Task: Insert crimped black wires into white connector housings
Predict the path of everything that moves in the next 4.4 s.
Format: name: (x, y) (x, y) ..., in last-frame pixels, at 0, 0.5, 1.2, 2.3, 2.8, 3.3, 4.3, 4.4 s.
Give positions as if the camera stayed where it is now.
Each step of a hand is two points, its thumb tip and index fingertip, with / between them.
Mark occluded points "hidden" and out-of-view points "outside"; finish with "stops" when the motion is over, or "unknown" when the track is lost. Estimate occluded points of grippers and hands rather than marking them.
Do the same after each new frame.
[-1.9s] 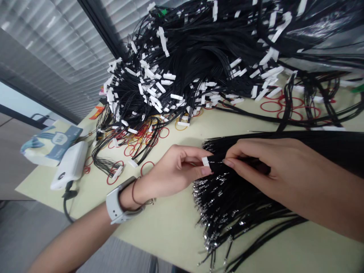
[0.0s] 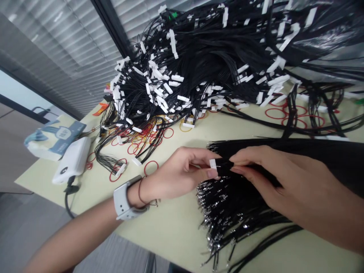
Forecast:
white connector housing: (213, 165) (212, 163) (212, 162) (213, 165) (216, 163) (206, 155) (208, 158) (208, 158)
left hand: (224, 173)/(229, 168) (222, 168)/(226, 164) (222, 166)/(225, 162) (225, 173)/(228, 169) (227, 171)/(230, 161) (217, 160)/(219, 154) (219, 164)/(222, 157) (219, 164)/(222, 158)
right hand: (241, 163)/(234, 161) (243, 164)/(235, 163) (240, 168)/(240, 157) unknown

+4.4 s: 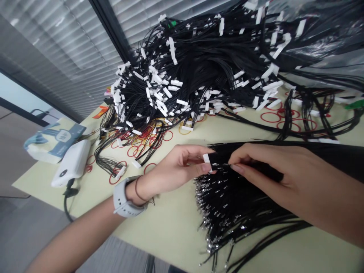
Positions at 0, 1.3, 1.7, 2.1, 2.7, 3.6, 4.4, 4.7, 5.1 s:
white connector housing: (207, 161) (211, 166) (213, 163) (212, 163) (216, 170) (207, 159) (205, 157) (207, 162) (210, 164)
left hand: (217, 166)/(221, 160) (225, 173)/(227, 165) (224, 170)/(227, 162) (225, 170)/(228, 163) (229, 180)/(234, 171) (217, 165)/(219, 155) (217, 166)/(215, 157) (219, 169)/(218, 160) (221, 172)/(221, 164)
right hand: (234, 163)/(229, 166) (231, 167)/(232, 172) (236, 164)/(233, 167) (238, 165)/(232, 168) (236, 166)/(231, 171) (243, 179)/(233, 168) (235, 173)/(230, 176) (236, 169)/(232, 167) (239, 169)/(231, 169)

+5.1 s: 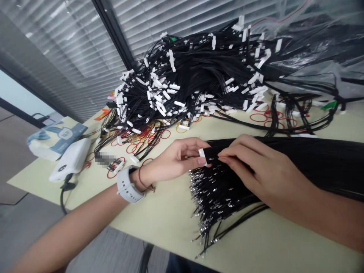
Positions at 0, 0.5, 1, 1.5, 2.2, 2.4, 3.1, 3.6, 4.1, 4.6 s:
left hand: (212, 161)/(212, 155) (212, 161)/(214, 155) (214, 163)/(213, 160) (214, 164)/(214, 159) (214, 164)/(216, 157) (214, 165)/(217, 157) (217, 167)/(220, 155) (214, 155)/(215, 145) (215, 160)/(218, 147) (217, 165)/(219, 154)
right hand: (227, 157)/(220, 158) (228, 157)/(219, 148) (228, 156)/(217, 148) (230, 160)/(219, 154) (226, 160)/(226, 166) (226, 161)/(225, 168) (232, 154)/(231, 156) (230, 155)/(219, 152) (230, 158)/(220, 154) (227, 156)/(217, 153)

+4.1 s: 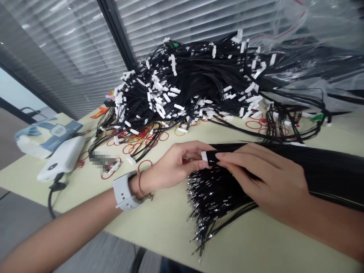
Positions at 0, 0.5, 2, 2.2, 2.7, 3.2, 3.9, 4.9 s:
white connector housing: (205, 157) (205, 161) (200, 156) (204, 160) (201, 151) (198, 151) (197, 151) (198, 154)
left hand: (213, 164)/(216, 152) (215, 169)/(217, 159) (209, 161)/(211, 154) (213, 169)/(213, 158) (207, 157)/(209, 149) (205, 158)/(208, 149) (205, 156)/(207, 150) (205, 160)/(210, 152)
right hand: (228, 163)/(218, 158) (225, 161)/(215, 158) (227, 157)/(220, 143) (228, 158)/(220, 147) (220, 170)/(215, 169) (221, 162)/(212, 162) (221, 157)/(219, 160) (223, 158)/(219, 163)

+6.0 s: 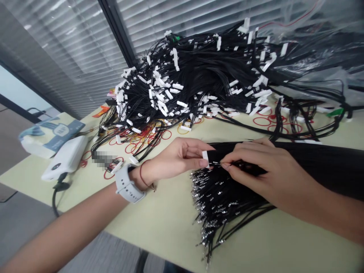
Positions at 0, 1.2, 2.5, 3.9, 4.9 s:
crimped black wire: (220, 163) (224, 171) (223, 167) (231, 156) (223, 167)
left hand: (212, 165)/(216, 154) (219, 172)/(222, 158) (217, 161)/(219, 152) (218, 159)/(219, 149) (217, 165)/(220, 154)
right hand: (227, 162)/(225, 166) (226, 164)/(221, 170) (229, 162)/(223, 164) (237, 158)/(230, 160) (230, 164)/(222, 166)

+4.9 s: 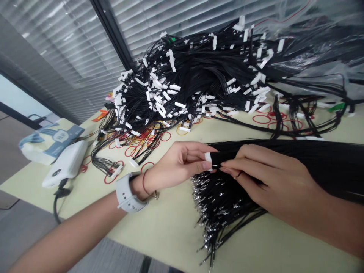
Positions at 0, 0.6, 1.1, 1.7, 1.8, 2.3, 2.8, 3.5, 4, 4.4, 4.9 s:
white connector housing: (208, 159) (210, 164) (210, 163) (209, 163) (209, 163) (209, 164) stops
crimped black wire: (224, 168) (225, 175) (223, 172) (223, 170) (224, 171) (225, 172) (225, 172) (223, 174) (224, 172) (222, 173) (221, 174)
left hand: (217, 166)/(221, 154) (219, 171)/(221, 158) (218, 168)/(220, 156) (219, 168)/(219, 158) (219, 169)/(220, 159) (220, 169)/(221, 160) (219, 169)/(219, 160) (221, 172)/(223, 164) (218, 169)/(219, 159) (219, 170)/(222, 161) (218, 168)/(223, 159)
right hand: (231, 165)/(223, 167) (232, 168)/(222, 173) (231, 164)/(226, 174) (230, 167)/(230, 177) (230, 167)/(230, 176) (229, 167)/(228, 176) (230, 168)/(230, 176) (227, 168)/(225, 177) (228, 168)/(228, 175) (225, 168)/(226, 176) (225, 169)/(224, 179)

